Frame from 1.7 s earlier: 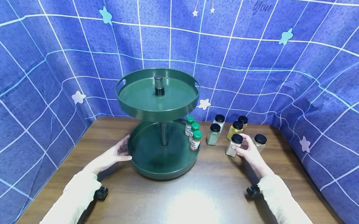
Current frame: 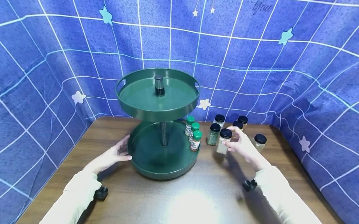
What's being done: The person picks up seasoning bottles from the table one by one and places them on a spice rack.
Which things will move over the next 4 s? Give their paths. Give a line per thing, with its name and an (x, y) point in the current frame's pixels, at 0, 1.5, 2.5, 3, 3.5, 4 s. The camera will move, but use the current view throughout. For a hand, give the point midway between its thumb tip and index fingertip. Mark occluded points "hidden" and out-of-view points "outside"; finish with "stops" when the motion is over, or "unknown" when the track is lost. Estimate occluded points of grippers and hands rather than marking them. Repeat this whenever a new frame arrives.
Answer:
black-capped jar of off-white seasoning: (224, 141) (205, 136) (193, 143) (191, 145) (191, 149) (191, 150)
right hand: (221, 136) (202, 131) (190, 138) (187, 141) (187, 145) (188, 146)

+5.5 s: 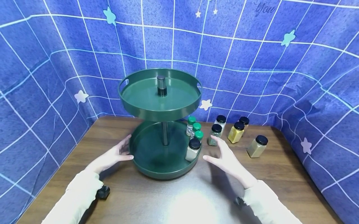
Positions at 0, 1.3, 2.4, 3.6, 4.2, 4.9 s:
right hand: (204, 145) (194, 160) (192, 158) unknown

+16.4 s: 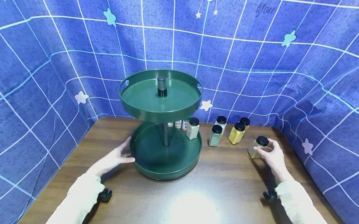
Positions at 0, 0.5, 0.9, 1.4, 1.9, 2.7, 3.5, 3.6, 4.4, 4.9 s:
black-capped jar of tan seasoning: (259, 147) (258, 144) (255, 141) (250, 136) (242, 130) (224, 124) (208, 125) (207, 125) (199, 130) (197, 133)
right hand: (257, 144) (257, 140) (254, 136) (248, 131) (240, 125) (221, 119) (206, 120) (204, 120) (196, 126) (194, 130)

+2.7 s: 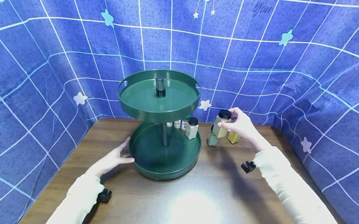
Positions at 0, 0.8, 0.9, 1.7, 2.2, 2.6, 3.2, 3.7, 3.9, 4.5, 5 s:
black-capped jar of tan seasoning: (222, 124) (206, 125) (205, 125) (197, 130) (195, 133) (195, 135) stops
right hand: (219, 119) (204, 120) (203, 120) (195, 126) (192, 129) (192, 132) (191, 133) (191, 134) (191, 133) (195, 129) (203, 126)

